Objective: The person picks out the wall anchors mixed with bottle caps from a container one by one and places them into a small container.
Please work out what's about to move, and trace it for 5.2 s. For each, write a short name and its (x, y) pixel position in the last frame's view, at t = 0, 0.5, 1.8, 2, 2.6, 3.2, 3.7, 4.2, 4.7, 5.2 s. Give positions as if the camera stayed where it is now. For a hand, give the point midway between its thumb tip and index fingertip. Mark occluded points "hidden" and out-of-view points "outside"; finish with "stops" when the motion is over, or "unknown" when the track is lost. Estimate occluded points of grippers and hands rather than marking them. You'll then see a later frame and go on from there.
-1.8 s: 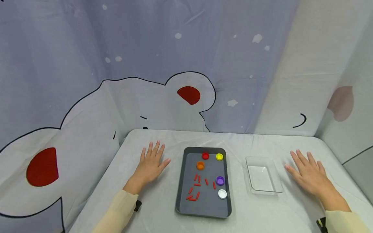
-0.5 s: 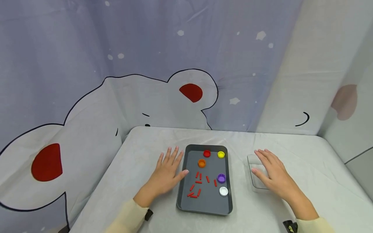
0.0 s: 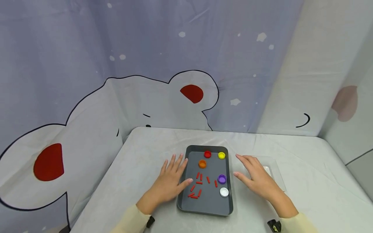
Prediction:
red wall anchor: (208, 180) (208, 180) (208, 180) (208, 180) (210, 179) (218, 170) (243, 169) (262, 169) (266, 171) (254, 182)
right hand: (232, 163) (221, 166) (205, 179) (205, 179) (206, 179) (215, 171) (239, 169) (258, 170) (263, 169) (247, 169)

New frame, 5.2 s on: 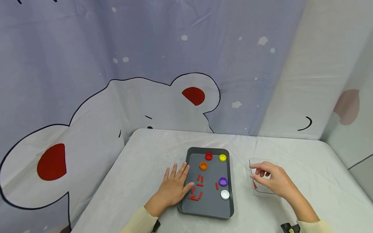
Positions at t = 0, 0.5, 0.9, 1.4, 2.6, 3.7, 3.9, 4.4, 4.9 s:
red wall anchor: (217, 186) (217, 186) (217, 186) (217, 186) (216, 184) (215, 183) (215, 182) (223, 172) (255, 168)
right hand: (247, 172) (227, 177) (219, 180) (214, 183) (213, 185) (213, 184) (213, 183) (221, 173) (251, 169)

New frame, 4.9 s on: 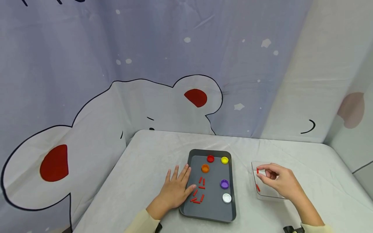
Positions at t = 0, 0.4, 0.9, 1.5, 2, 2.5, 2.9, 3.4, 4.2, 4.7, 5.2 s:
red wall anchor: (258, 171) (270, 172) (272, 173) (269, 191) stops
right hand: (254, 172) (266, 174) (268, 173) (258, 173) (234, 176) (219, 177) (210, 178) (204, 179) stops

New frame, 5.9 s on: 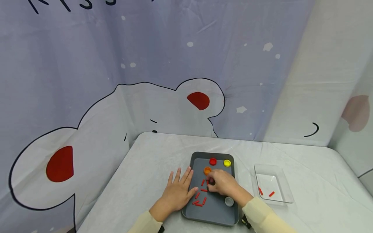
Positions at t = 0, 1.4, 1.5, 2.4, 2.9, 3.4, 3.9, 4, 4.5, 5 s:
red wall anchor: (208, 181) (279, 178) (280, 178) (268, 188) stops
right hand: (206, 182) (276, 178) (277, 179) (270, 174) (246, 175) (225, 179) (210, 182) (209, 183) (204, 188) (203, 190)

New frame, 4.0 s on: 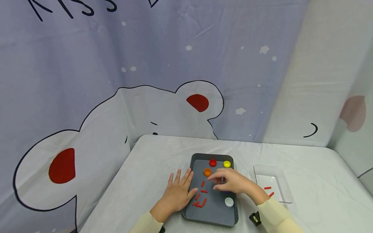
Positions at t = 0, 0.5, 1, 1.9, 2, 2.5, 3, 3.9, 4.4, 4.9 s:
right hand: (208, 183) (204, 189) (203, 191) (202, 191) (202, 191) (202, 192) (204, 192) (205, 192) (204, 194) (206, 191)

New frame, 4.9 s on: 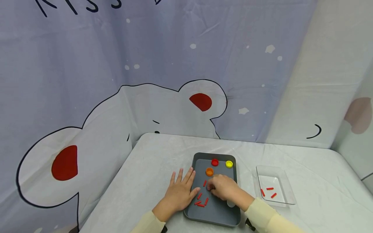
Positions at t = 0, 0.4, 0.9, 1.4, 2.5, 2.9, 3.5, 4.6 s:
red wall anchor: (205, 184) (205, 184) (205, 184) (205, 184) (205, 183) (205, 183) (210, 173) (273, 175)
right hand: (208, 190) (211, 187) (211, 184) (211, 187) (202, 184) (202, 183) (209, 174) (269, 175)

